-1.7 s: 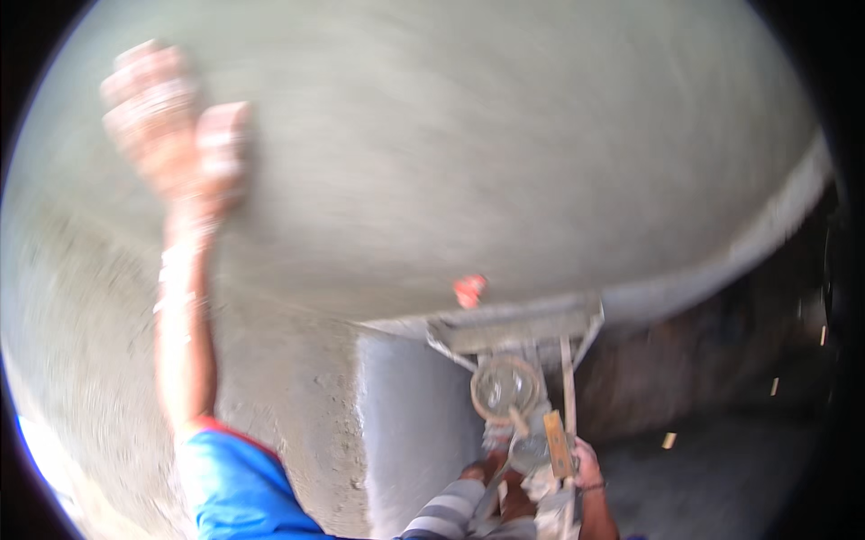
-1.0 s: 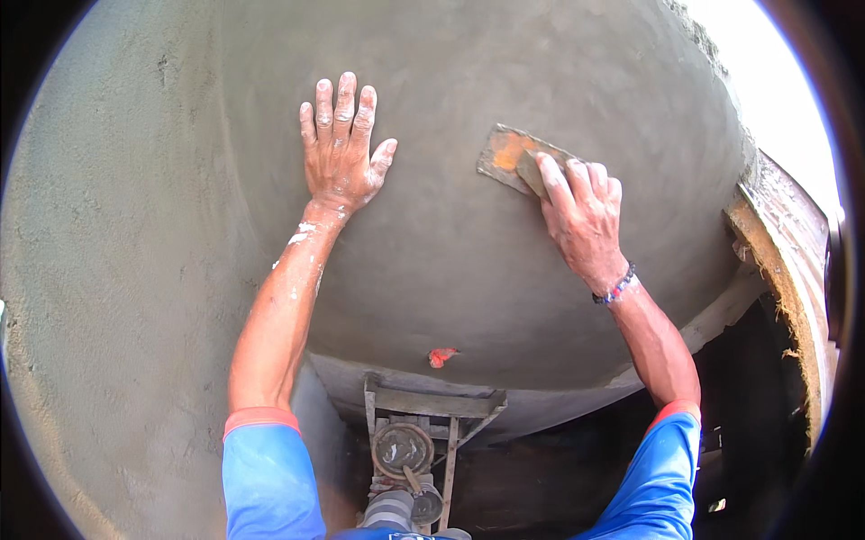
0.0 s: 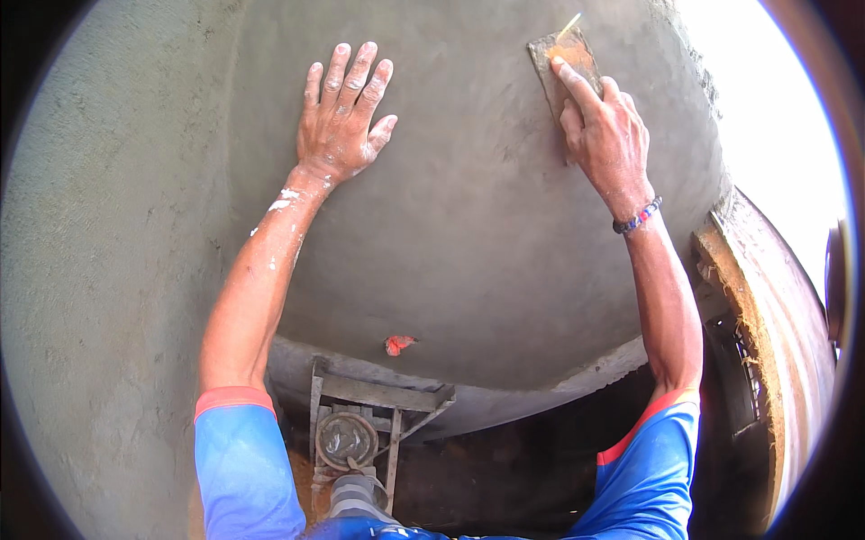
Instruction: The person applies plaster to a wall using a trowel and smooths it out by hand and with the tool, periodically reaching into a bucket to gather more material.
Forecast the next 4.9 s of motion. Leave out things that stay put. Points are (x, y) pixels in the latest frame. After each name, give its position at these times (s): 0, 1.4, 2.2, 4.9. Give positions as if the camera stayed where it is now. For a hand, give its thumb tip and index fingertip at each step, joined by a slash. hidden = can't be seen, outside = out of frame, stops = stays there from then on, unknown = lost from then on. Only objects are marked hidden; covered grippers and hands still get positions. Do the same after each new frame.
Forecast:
orange rectangular plastering float: (568, 84) (508, 178) (585, 151) (419, 520)
left hand: (389, 117)/(391, 62) (374, 114)/(378, 59) (381, 120)/(382, 65) (290, 384)/(270, 375)
right hand: (578, 108)/(562, 65) (497, 217)/(521, 167) (565, 175)/(595, 139) (416, 513)/(418, 507)

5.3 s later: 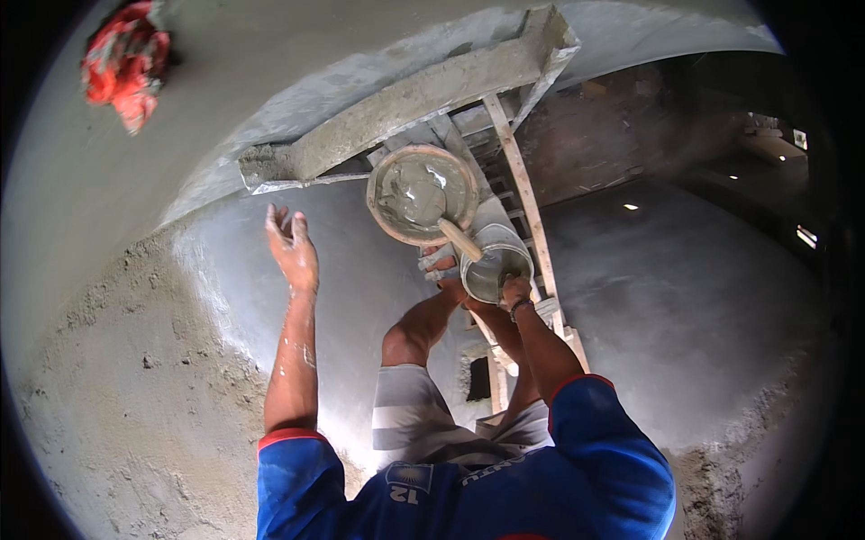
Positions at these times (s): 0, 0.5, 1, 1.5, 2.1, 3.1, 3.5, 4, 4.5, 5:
orange rectangular plastering float: (508, 281) (519, 250) (549, 150) hidden hidden (353, 40) outside outside (305, 78) (290, 19)
left hand: (298, 208)/(272, 202) (264, 175)/(231, 177) (270, 142)/(247, 153) (265, 146)/(242, 155) (252, 145)/(234, 155) (247, 140)/(230, 155) (247, 142)/(229, 156) (248, 142)/(228, 156) (251, 141)/(230, 156) (252, 136)/(229, 154)
right hand: (505, 273)/(512, 276) (502, 268)/(505, 267) (574, 184)/(564, 131) unknown

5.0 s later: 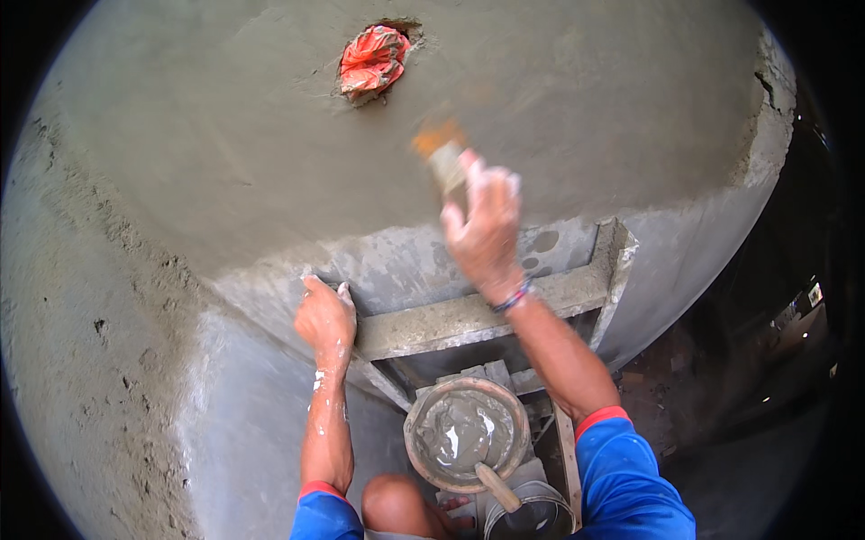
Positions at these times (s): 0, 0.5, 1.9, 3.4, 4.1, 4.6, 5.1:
orange rectangular plastering float: (446, 159) (467, 123) (513, 89) (644, 46) (529, 134) (679, 193) (621, 184)
left hand: (342, 287)/(316, 287) (343, 291)/(318, 291) (336, 293)/(315, 291) (336, 293)/(308, 284) (320, 295)/(295, 289) stops
right hand: (466, 190)/(485, 143) (488, 174)/(499, 113) (540, 109)/(543, 56) (626, 65)/(643, 35) (560, 151)/(537, 123) (682, 189)/(696, 174) (627, 208)/(616, 182)

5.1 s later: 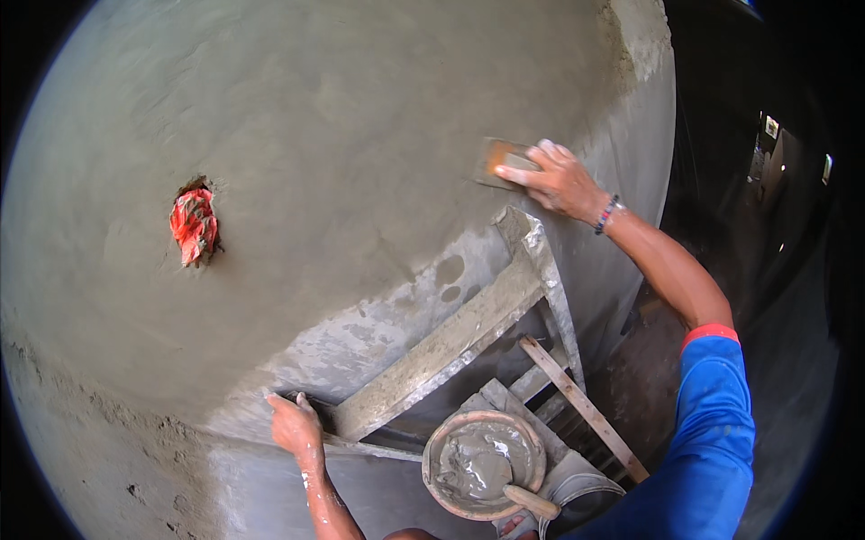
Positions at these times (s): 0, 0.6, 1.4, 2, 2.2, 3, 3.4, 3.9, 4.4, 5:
orange rectangular plastering float: (508, 165) (568, 190) (551, 204) (539, 157) (560, 220) (625, 337) (619, 493) (590, 515) (605, 456) (616, 344)
left hand: (300, 396)/(276, 400) (296, 396)/(271, 398) (291, 399)/(264, 400) (289, 402)/(262, 403) (290, 399)/(263, 400) (292, 396)/(268, 404) (283, 385)/(258, 394) (285, 388)/(261, 399) (291, 394)/(262, 396) (292, 395)/(268, 397)
right hand: (529, 183)/(499, 167) (562, 193)/(557, 169) (551, 213)/(539, 193) (538, 175)/(538, 144) (556, 224)/(552, 199) (627, 318)/(613, 314) (626, 494)/(599, 479) (592, 522)/(584, 511) (583, 515)/(579, 509) (630, 356)/(622, 300)

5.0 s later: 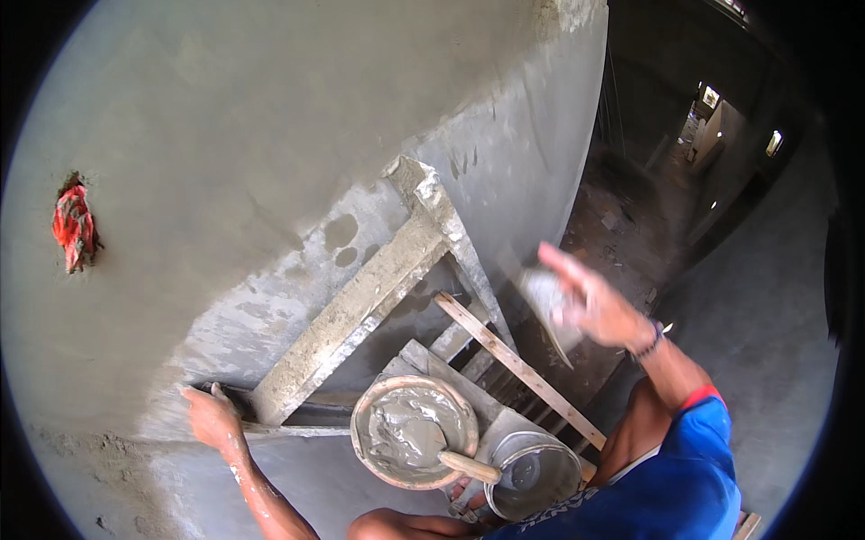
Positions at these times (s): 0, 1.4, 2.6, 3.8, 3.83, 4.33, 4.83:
orange rectangular plastering float: (539, 304) (451, 81) (478, 136) (510, 144) (516, 127) (494, 152) (513, 215)
right hand: (556, 317)/(544, 256) (461, 106)/(459, 70) (482, 133)/(485, 104) (511, 141)/(516, 116) (517, 124)/(522, 99) (491, 149)/(494, 121) (514, 216)/(510, 188)

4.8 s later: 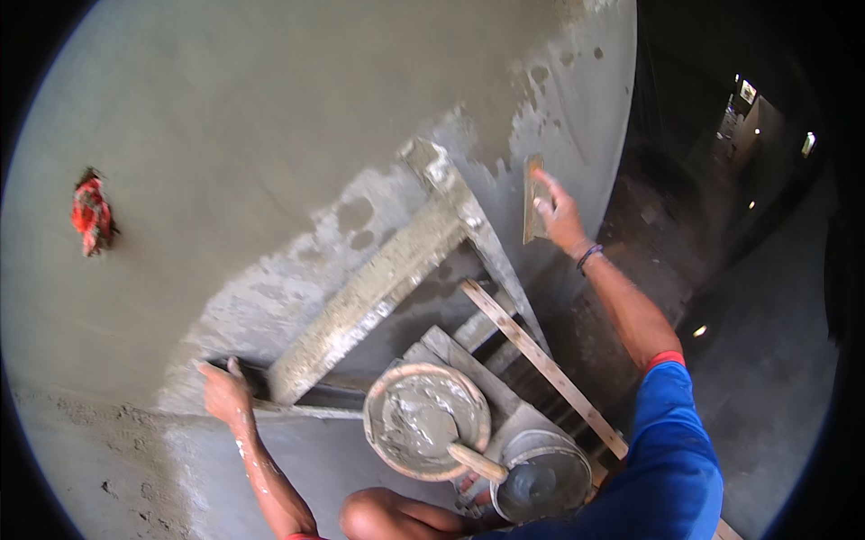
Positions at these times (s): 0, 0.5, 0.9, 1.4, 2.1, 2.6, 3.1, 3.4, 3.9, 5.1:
orange rectangular plastering float: (535, 201) (577, 305) (576, 378) (573, 384) (567, 383) (570, 391) (573, 390) (556, 364) (594, 410) hidden
clear plastic cup: (534, 483) (534, 483) (534, 483) (534, 483) (552, 491) (567, 497) (561, 493) (550, 408) (308, 298) (307, 307)
left hand: (232, 361)/(205, 367) (227, 356)/(205, 367) (220, 350)/(203, 355) (483, 473)/(491, 457) (516, 486)/(529, 480) (544, 476)/(554, 466) (567, 464)/(568, 468) (535, 446)/(546, 428) (304, 306)/(304, 279) (455, 211)/(449, 159)
right hand: (537, 202)/(532, 172) (590, 296)/(565, 281) (582, 371)/(559, 361) (577, 389)/(558, 359) (578, 393)/(571, 361) (579, 396)/(570, 372) (581, 395)/(572, 372) (585, 391)/(576, 367) (609, 412)/(584, 384) (524, 490)/(520, 486)

